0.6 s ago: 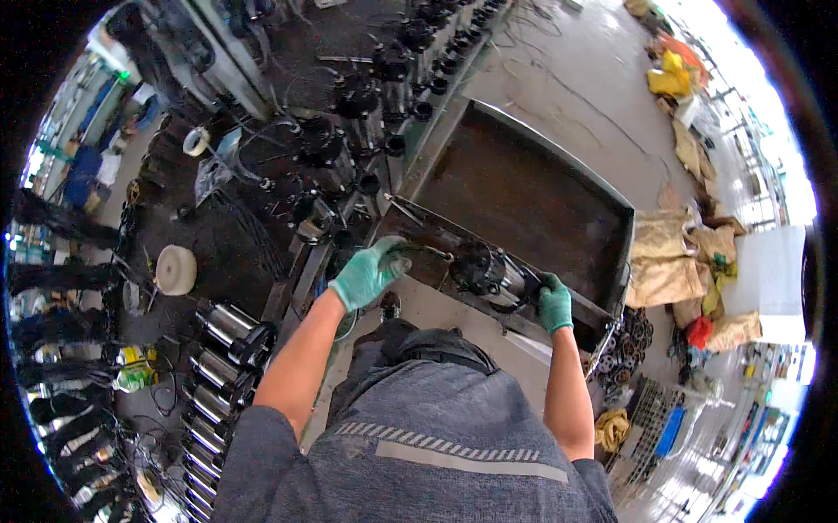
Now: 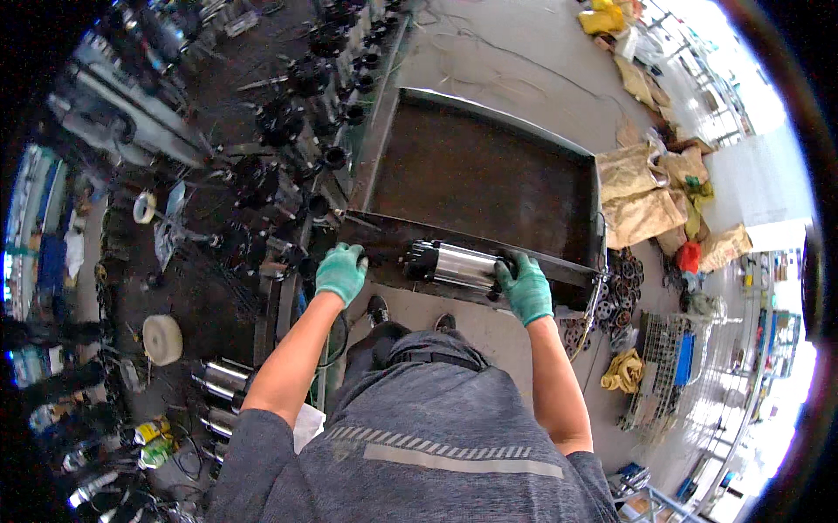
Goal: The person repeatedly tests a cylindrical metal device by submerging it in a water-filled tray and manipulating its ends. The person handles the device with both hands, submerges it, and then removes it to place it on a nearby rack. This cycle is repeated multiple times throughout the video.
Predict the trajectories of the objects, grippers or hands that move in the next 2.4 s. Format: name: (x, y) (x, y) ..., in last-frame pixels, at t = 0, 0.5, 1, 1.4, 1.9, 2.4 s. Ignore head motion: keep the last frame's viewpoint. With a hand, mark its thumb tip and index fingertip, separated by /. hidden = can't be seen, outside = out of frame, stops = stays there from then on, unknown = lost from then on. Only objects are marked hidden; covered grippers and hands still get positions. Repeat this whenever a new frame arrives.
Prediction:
cylindrical steel pump motor with black ends: (458, 265) (447, 262) (440, 261) stops
metal rod-shaped hand tool: hidden (577, 316) (554, 286) (504, 283) stops
left hand: (365, 260)/(358, 250) (417, 272)/(391, 245) (410, 271)/(387, 249) stops
right hand: (502, 264)/(513, 254) (570, 318)/(583, 321) (559, 297)/(555, 292) (511, 285)/(509, 280) (512, 276)/(508, 279) (514, 280)/(503, 285)

